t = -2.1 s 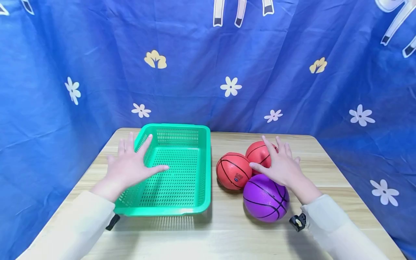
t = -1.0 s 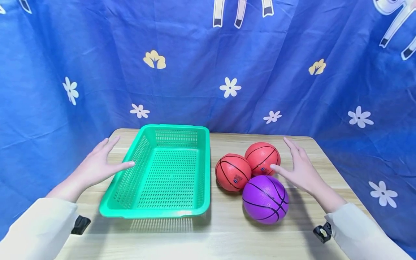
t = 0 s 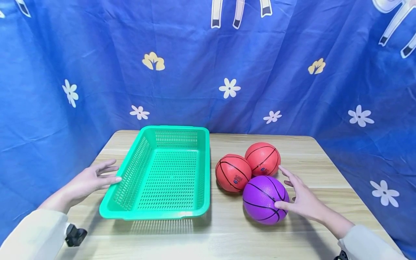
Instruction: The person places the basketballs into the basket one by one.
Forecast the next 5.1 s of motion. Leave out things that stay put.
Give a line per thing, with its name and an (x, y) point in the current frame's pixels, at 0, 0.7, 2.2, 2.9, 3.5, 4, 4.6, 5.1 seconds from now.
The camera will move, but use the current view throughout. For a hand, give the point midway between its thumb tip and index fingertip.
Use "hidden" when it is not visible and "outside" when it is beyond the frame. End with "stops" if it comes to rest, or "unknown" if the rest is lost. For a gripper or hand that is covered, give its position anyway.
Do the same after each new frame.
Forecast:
purple basketball: (266, 200) (266, 200) (260, 167) (225, 157) (197, 148) (178, 141) (164, 135) (162, 137)
right hand: (266, 185) (263, 194) (259, 162) (225, 150) (193, 140) (172, 134) (158, 126) (154, 129)

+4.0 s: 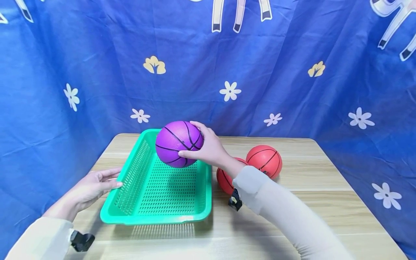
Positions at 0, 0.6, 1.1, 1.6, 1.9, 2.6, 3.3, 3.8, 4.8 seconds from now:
purple basketball: (179, 144) (165, 138) (163, 140) (167, 147) (166, 152) (167, 155) (170, 153) stops
right hand: (174, 137) (159, 129) (155, 132) (157, 139) (156, 144) (156, 147) (159, 136) (170, 129) (217, 135)

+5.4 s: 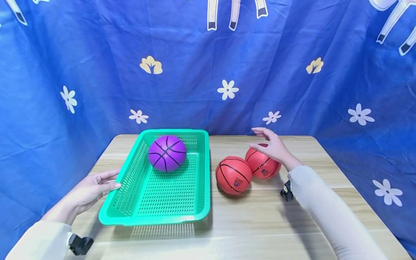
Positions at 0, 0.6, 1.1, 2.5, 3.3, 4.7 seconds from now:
red basketball: (263, 162) (263, 162) (263, 161) (268, 136) (239, 123) (163, 148)
right hand: (241, 138) (254, 148) (257, 156) (262, 131) (233, 118) (154, 140)

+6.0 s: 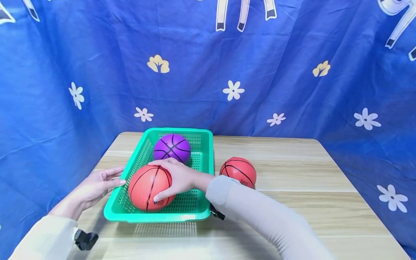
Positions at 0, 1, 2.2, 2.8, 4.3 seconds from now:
right hand: (139, 181) (139, 182) (174, 146) (198, 144) (231, 169)

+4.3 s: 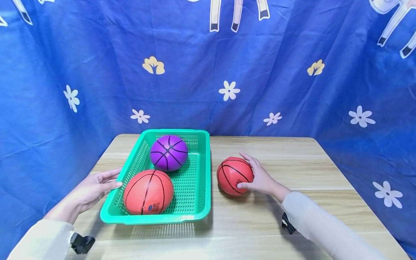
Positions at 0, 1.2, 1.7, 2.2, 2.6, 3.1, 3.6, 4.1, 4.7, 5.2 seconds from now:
red basketball: (235, 176) (243, 171) (251, 155) (245, 144) (230, 144) (206, 150) (191, 157) (187, 163) (185, 167) (185, 169)
right hand: (228, 169) (236, 167) (244, 151) (239, 140) (223, 139) (199, 145) (183, 153) (177, 159) (176, 164) (177, 166)

